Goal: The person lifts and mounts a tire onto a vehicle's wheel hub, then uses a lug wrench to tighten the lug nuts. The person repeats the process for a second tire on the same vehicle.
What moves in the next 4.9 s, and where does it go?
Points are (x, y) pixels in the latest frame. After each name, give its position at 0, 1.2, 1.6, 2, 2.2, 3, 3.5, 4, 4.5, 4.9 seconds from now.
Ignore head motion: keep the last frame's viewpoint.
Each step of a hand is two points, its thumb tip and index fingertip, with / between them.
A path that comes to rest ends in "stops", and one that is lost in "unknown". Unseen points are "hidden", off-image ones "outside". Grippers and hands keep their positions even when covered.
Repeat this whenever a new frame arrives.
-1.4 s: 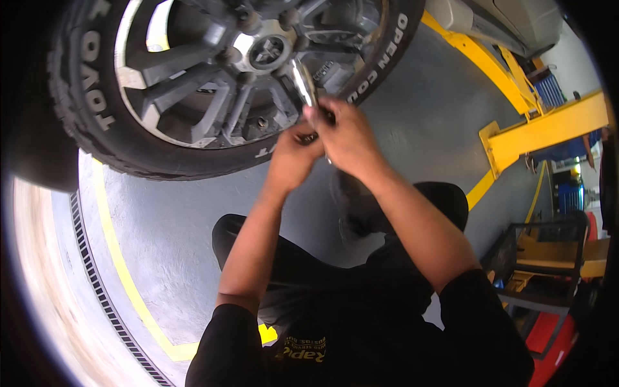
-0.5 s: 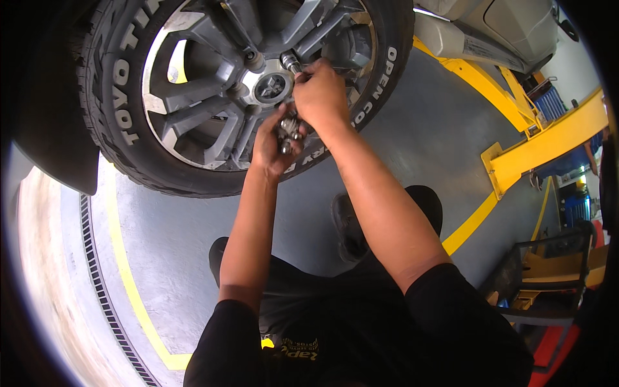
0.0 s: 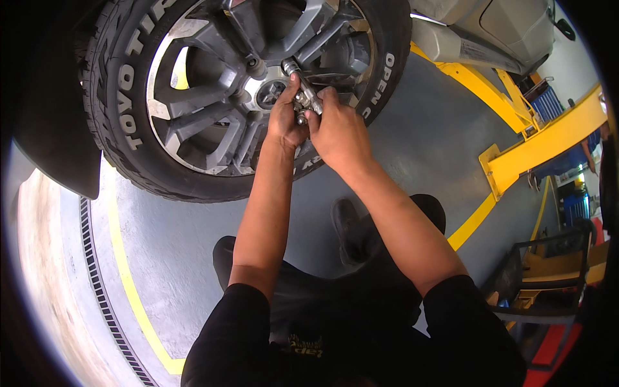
chrome socket with extension bar: (305, 85) (307, 81) (307, 84) (307, 86) (307, 88) (303, 100) (289, 189) (279, 186) (294, 177) (292, 174)
handful of chrome lug nuts: (302, 106) (233, 210) (233, 213) (230, 213) (234, 211) (244, 218) (250, 214) (261, 197) (268, 189) (264, 189)
left hand: (291, 74)/(308, 81) (224, 190)/(229, 189) (221, 191)/(226, 190) (220, 191)/(224, 190) (218, 192)/(223, 191) (235, 198)/(245, 191) (236, 190)/(250, 195) (229, 164)/(247, 168) (246, 156)/(264, 157) (240, 155)/(264, 148)
right hand: (311, 110)/(323, 102) (319, 83)/(305, 97) (320, 92)/(311, 96) (302, 84)/(314, 87) (300, 89)/(306, 94) (303, 95)/(297, 106) (311, 188)/(304, 177) (300, 196)/(297, 190) (308, 186)/(307, 189) (305, 187)/(304, 185)

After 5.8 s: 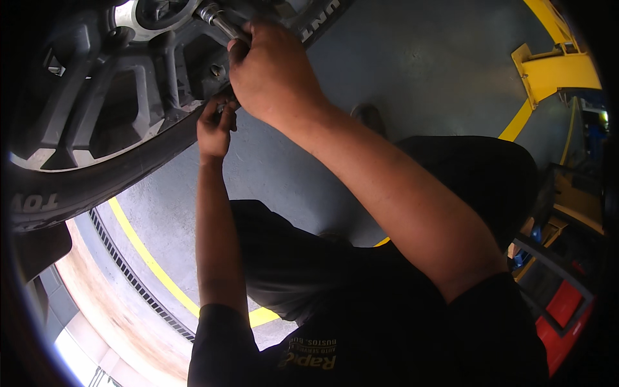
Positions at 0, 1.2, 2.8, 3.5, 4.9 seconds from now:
chrome socket with extension bar: (229, 27) (220, 23) (231, 28) (226, 30) (232, 140)
handful of chrome lug nuts: (222, 110) (225, 112) (228, 108) (221, 112) (215, 167)
left hand: (231, 104)/(232, 102) (235, 109)/(234, 106) (238, 105)/(237, 103) (228, 104)/(231, 101) (149, 145)/(198, 101)
right hand: (233, 42)/(244, 37) (225, 29)/(230, 44) (231, 27)/(254, 28) (237, 28)/(226, 49) (253, 154)/(271, 140)

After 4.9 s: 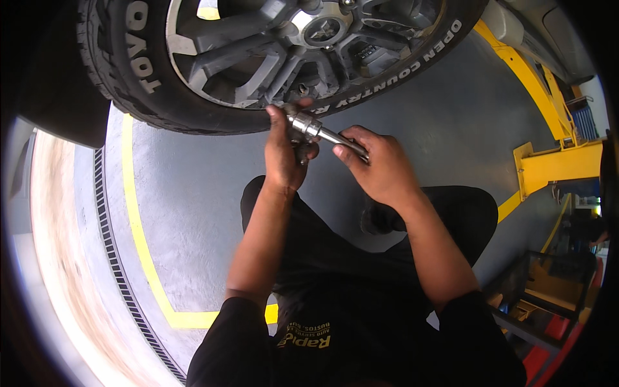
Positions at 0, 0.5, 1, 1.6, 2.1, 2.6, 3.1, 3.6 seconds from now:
chrome socket with extension bar: (327, 134) (307, 96) (289, 54) (296, 53) (294, 57) (289, 45) (289, 44) (296, 59)
handful of chrome lug nuts: (301, 147) (287, 115) (129, 77) (123, 42) (128, 41) (128, 42) (153, 63) (167, 72)
left hand: (266, 107)/(307, 102) (270, 63)/(314, 69) (119, 54)/(123, 40) (107, 30)/(119, 16) (106, 27)/(129, 12) (109, 28)/(133, 15) (140, 37)/(156, 27) (156, 49)/(171, 44)
right hand: (340, 147)/(348, 146) (311, 110)/(301, 114) (289, 69)/(305, 64) (297, 53)/(291, 56) (301, 54)/(289, 57) (284, 61)/(291, 65) (289, 55)/(280, 62) (305, 53)/(295, 55)

